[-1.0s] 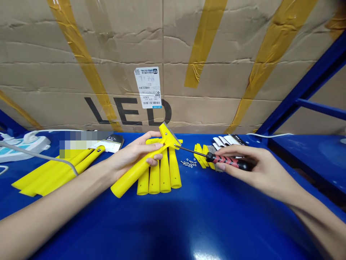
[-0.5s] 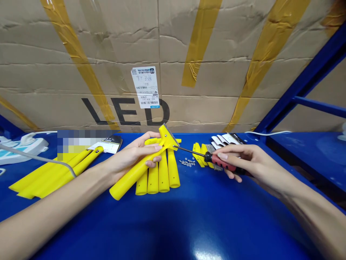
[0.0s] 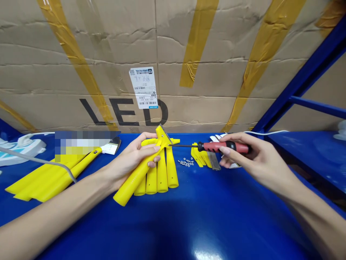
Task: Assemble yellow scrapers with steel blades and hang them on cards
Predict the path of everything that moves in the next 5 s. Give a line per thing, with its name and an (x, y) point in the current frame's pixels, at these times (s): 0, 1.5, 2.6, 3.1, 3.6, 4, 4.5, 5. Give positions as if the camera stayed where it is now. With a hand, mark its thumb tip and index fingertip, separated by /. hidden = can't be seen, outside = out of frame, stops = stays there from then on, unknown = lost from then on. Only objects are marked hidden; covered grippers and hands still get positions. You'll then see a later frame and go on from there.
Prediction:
yellow scraper with steel blade: (143, 167) (145, 176) (144, 173) (144, 174) (145, 176) (143, 176) (141, 172) (141, 169)
right hand: (220, 147)/(220, 143) (234, 134)/(231, 142) (228, 143)/(224, 139) (228, 142)/(228, 143) (230, 138)/(227, 146) (229, 139)/(229, 144) (223, 152)/(223, 145) (224, 149)/(223, 143)

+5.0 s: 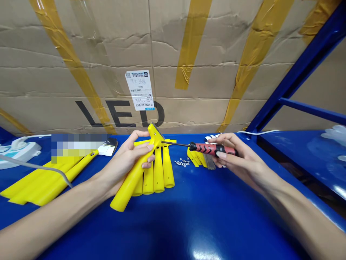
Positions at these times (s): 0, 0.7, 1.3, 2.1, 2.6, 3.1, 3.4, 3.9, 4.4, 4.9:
yellow scraper with steel blade: (137, 170) (138, 175) (140, 178) (142, 182) (143, 185) (144, 184) (144, 181) (144, 178) stops
red and black screwdriver: (203, 148) (204, 152) (211, 145) (209, 146) (209, 148) (208, 146) (206, 148) (204, 147) stops
left hand: (158, 146)/(152, 138) (160, 148)/(155, 140) (160, 151)/(156, 141) (162, 153)/(158, 146) (165, 154)/(158, 146) (165, 155)/(159, 148) (164, 153)/(157, 145) (164, 152)/(155, 144) stops
right hand: (216, 149)/(215, 143) (215, 139)/(217, 152) (217, 150)/(219, 144) (219, 142)/(215, 141) (229, 136)/(226, 142) (226, 138)/(227, 139) (226, 136)/(219, 144) (222, 139)/(217, 142) (221, 147)/(220, 139) (220, 145)/(219, 142)

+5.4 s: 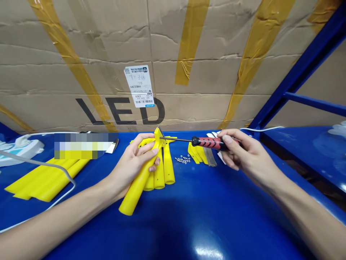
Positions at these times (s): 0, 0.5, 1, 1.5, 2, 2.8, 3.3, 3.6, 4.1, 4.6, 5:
red and black screwdriver: (205, 142) (205, 144) (202, 142) (204, 143) (206, 143) (203, 143) (202, 146) (202, 147) (207, 148) (214, 148) (204, 169)
right hand: (222, 136)/(219, 139) (225, 133)/(216, 141) (220, 139)/(213, 139) (221, 142)/(219, 134) (224, 134)/(219, 141) (217, 144)/(215, 141) (210, 151)/(212, 145) (212, 144)/(213, 148) (213, 141)/(216, 146) (213, 147)/(205, 135) (199, 167)/(193, 158)

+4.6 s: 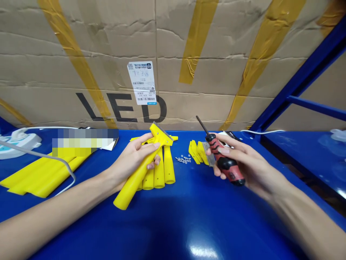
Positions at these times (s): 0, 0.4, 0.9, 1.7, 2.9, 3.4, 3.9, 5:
yellow scraper with steel blade: (141, 169) (140, 171) (145, 178) (199, 168) (175, 125) (188, 120) (193, 124) (175, 158)
red and black screwdriver: (217, 149) (205, 169) (207, 183) (205, 177) stops
black and white hang card: hidden (216, 141) (216, 141) (237, 137) (209, 150) (216, 144) (216, 148) (176, 109)
left hand: (162, 142)/(164, 137) (163, 144)/(163, 135) (172, 150)/(171, 145) (227, 150)/(220, 137) (174, 121)/(155, 98) (176, 110)/(178, 106) (181, 119)/(181, 117) (153, 124)/(169, 130)
right hand: (217, 148)/(208, 135) (201, 167)/(194, 158) (193, 163)/(194, 160) (248, 147)/(237, 135) (215, 144)/(225, 149) (219, 141)/(214, 127) (219, 146)/(211, 138) (180, 104)/(177, 102)

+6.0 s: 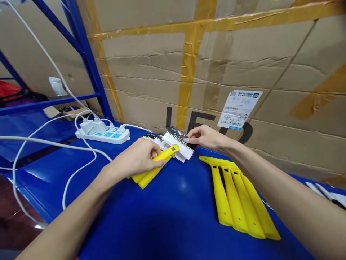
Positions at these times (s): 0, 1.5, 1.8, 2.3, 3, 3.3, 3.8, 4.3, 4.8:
yellow scraper with steel blade: (161, 162) (144, 155) stops
black and white hang card: (179, 143) (158, 137) stops
yellow scraper handle: (221, 194) (221, 194) (221, 194) (218, 190) (279, 187) (278, 191) (265, 176) (252, 171) (255, 175)
steel scraper blade: hidden hidden hidden (342, 231) (342, 233) outside (330, 185) (303, 183) (289, 186)
left hand: (166, 161)/(156, 163) (218, 170)/(210, 169) (250, 173)/(239, 169) (225, 174)/(220, 163) (289, 192)/(287, 186) (289, 197)/(288, 194) (269, 182)/(270, 174) (256, 176)/(253, 170) (260, 179)/(257, 176)
right hand: (181, 142)/(185, 144) (238, 146)/(235, 147) (302, 191)/(292, 184) (343, 220)/(329, 213) outside/(337, 225) outside (324, 197)/(345, 197) (300, 186)/(299, 182) (285, 181)/(281, 181)

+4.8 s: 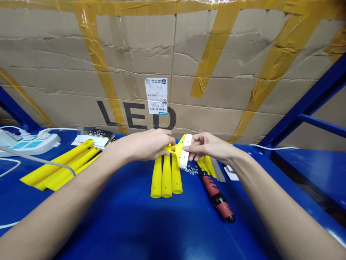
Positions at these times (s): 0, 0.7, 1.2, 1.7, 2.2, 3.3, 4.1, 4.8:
yellow plastic clamp plate: hidden (210, 166) (210, 166) (213, 165) (200, 141) (178, 146) (179, 149) (176, 150)
left hand: (169, 152)/(171, 150) (169, 152)/(171, 150) (169, 153)/(172, 150) (169, 155)/(172, 151) (166, 155)/(169, 152) (165, 153)/(165, 150) (173, 150)/(170, 156) (175, 149)/(158, 152)
right hand: (181, 148)/(183, 150) (182, 151)/(179, 138) (207, 160)/(206, 153) (216, 164)/(206, 155) (199, 142)/(204, 142) (177, 149)/(188, 147) (176, 154)/(179, 148) (187, 161)/(183, 154)

